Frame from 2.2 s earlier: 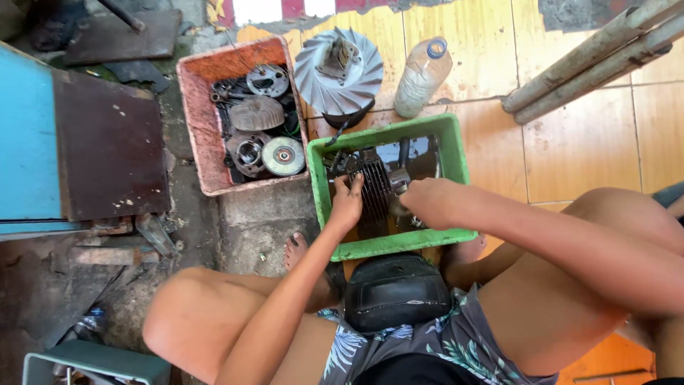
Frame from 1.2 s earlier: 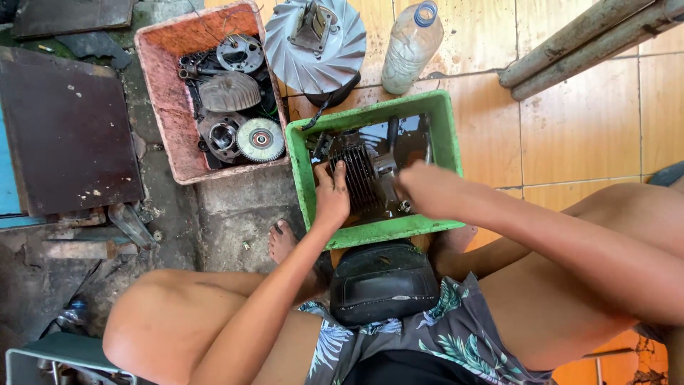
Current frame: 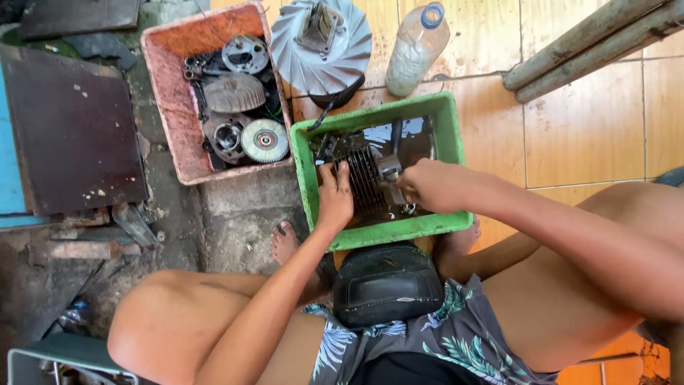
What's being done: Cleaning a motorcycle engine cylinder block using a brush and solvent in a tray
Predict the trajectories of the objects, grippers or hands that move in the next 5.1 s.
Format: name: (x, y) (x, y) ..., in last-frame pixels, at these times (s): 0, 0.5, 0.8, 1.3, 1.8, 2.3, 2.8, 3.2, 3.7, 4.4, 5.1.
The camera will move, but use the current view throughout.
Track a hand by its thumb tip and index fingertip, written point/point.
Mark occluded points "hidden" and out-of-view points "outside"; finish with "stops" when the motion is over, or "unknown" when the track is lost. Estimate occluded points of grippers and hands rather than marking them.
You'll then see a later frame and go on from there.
orange-handled paintbrush: (401, 192) (388, 156) (386, 165) (401, 187) (391, 170) (399, 189) (390, 180) (389, 193) (384, 189) (378, 204) (381, 188)
right hand: (413, 198)/(414, 200) (407, 176)/(403, 176) (401, 179)/(393, 177) (416, 192)/(412, 200) (411, 188)/(407, 191) (416, 196)/(410, 198) (406, 193)/(409, 200) (404, 199)/(401, 205) (400, 192)/(384, 185) (397, 202)/(383, 196) (397, 204)/(389, 174)

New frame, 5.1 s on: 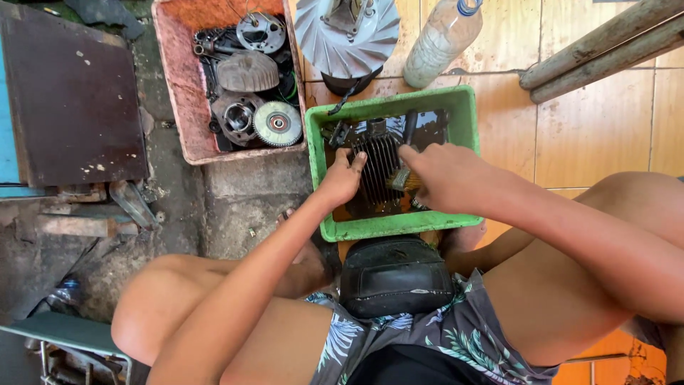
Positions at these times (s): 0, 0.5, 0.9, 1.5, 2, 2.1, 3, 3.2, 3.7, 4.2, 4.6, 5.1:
orange-handled paintbrush: (408, 179) (411, 168) (405, 175) (385, 174) (383, 211) (384, 195) (394, 220) (402, 171) (409, 191) (417, 122) (412, 111) (415, 119)
right hand: (424, 196)/(417, 165) (413, 180)/(407, 167) (399, 186)/(395, 182) (377, 176)/(372, 167) (386, 220)/(386, 219) (393, 198)/(388, 198) (403, 225)/(391, 221) (412, 178)/(391, 163) (402, 201)/(403, 197) (400, 134)/(398, 137) (390, 127)/(390, 128) (401, 138)/(400, 134)

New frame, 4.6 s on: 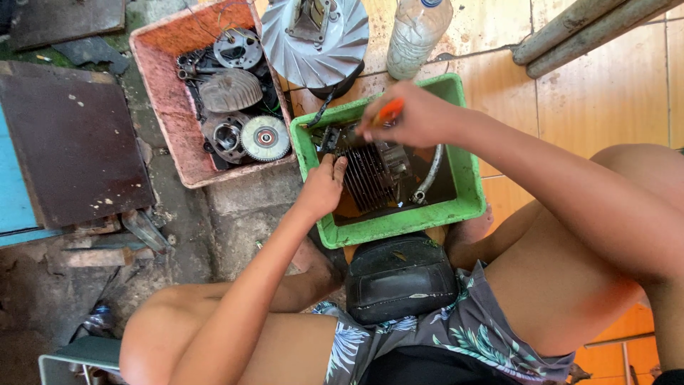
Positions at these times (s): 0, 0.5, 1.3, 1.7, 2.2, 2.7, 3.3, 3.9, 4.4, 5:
orange-handled paintbrush: (382, 118) (385, 127) (395, 112) (385, 116) (392, 107) (391, 108) (391, 106) (380, 112) stops
right hand: (362, 138)/(362, 138) (373, 147)/(372, 143) (385, 120)/(387, 122) (372, 128)/(371, 126) (376, 118)/(377, 120) (383, 113)/(380, 117) (381, 114)/(382, 117) (369, 115)/(370, 118) (374, 107)/(378, 110) (380, 124)/(380, 125)

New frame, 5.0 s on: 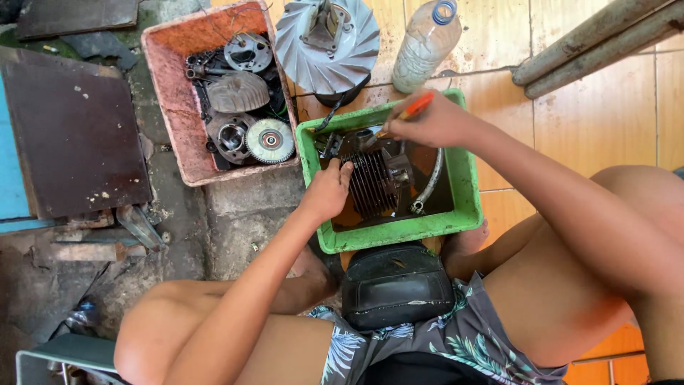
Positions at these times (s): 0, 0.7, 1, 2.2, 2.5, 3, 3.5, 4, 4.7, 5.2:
orange-handled paintbrush: (395, 120) (402, 134) (406, 134) (418, 122) (414, 125) (423, 123) (418, 179) (426, 176) (417, 190) (414, 221)
right hand: (390, 131)/(389, 132) (391, 147)/(397, 144) (389, 134)/(398, 140) (404, 131)/(415, 141) (403, 131)/(405, 140) (410, 124)/(410, 132) (410, 194)/(421, 194) (414, 177)/(411, 179) (407, 193)/(407, 190) (413, 230)/(409, 227)

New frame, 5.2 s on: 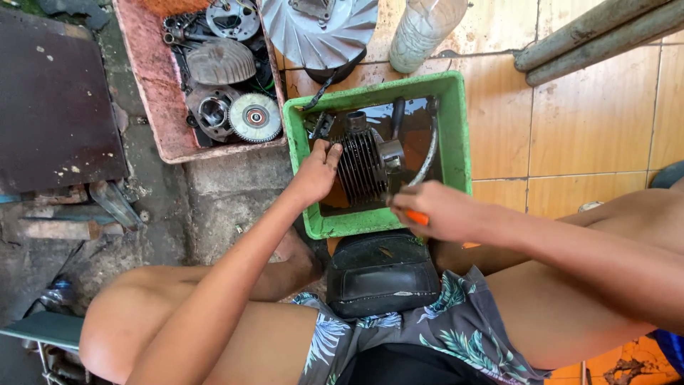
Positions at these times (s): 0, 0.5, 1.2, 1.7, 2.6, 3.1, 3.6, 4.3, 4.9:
orange-handled paintbrush: (405, 211) (408, 181) (406, 191) (411, 157) (409, 177) (410, 191) (415, 206) (415, 218) (424, 198)
right hand: (404, 221)/(400, 218) (406, 187)/(395, 179) (404, 194)/(400, 190) (399, 164)/(401, 164) (397, 187)/(396, 193) (397, 194)/(394, 192) (408, 214)/(400, 211) (407, 230)/(408, 228) (420, 202)/(415, 197)

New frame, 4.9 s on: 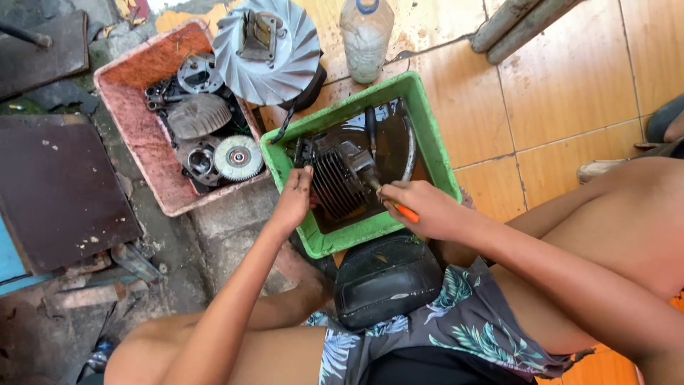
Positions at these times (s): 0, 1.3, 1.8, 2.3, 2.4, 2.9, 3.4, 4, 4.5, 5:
orange-handled paintbrush: (392, 202) (392, 187) (392, 199) (392, 170) (390, 153) (398, 162) (383, 185) (386, 196) (383, 192) (362, 196)
left hand: (310, 169)/(314, 179) (310, 171)/(314, 181) (310, 170)/(315, 180) (311, 170)/(315, 180) (312, 170)/(316, 179) (311, 165)/(314, 175) (297, 164)/(307, 175) (325, 164)/(332, 179) (332, 164)/(329, 170) (324, 160)/(321, 162)
right hand: (389, 207)/(384, 203) (382, 196)/(383, 196) (394, 210)/(389, 210) (375, 180)/(373, 176) (377, 159)/(374, 155) (379, 154)/(383, 167) (345, 177)/(350, 187) (346, 179)/(350, 196) (349, 175)/(352, 189) (329, 184)/(334, 196)

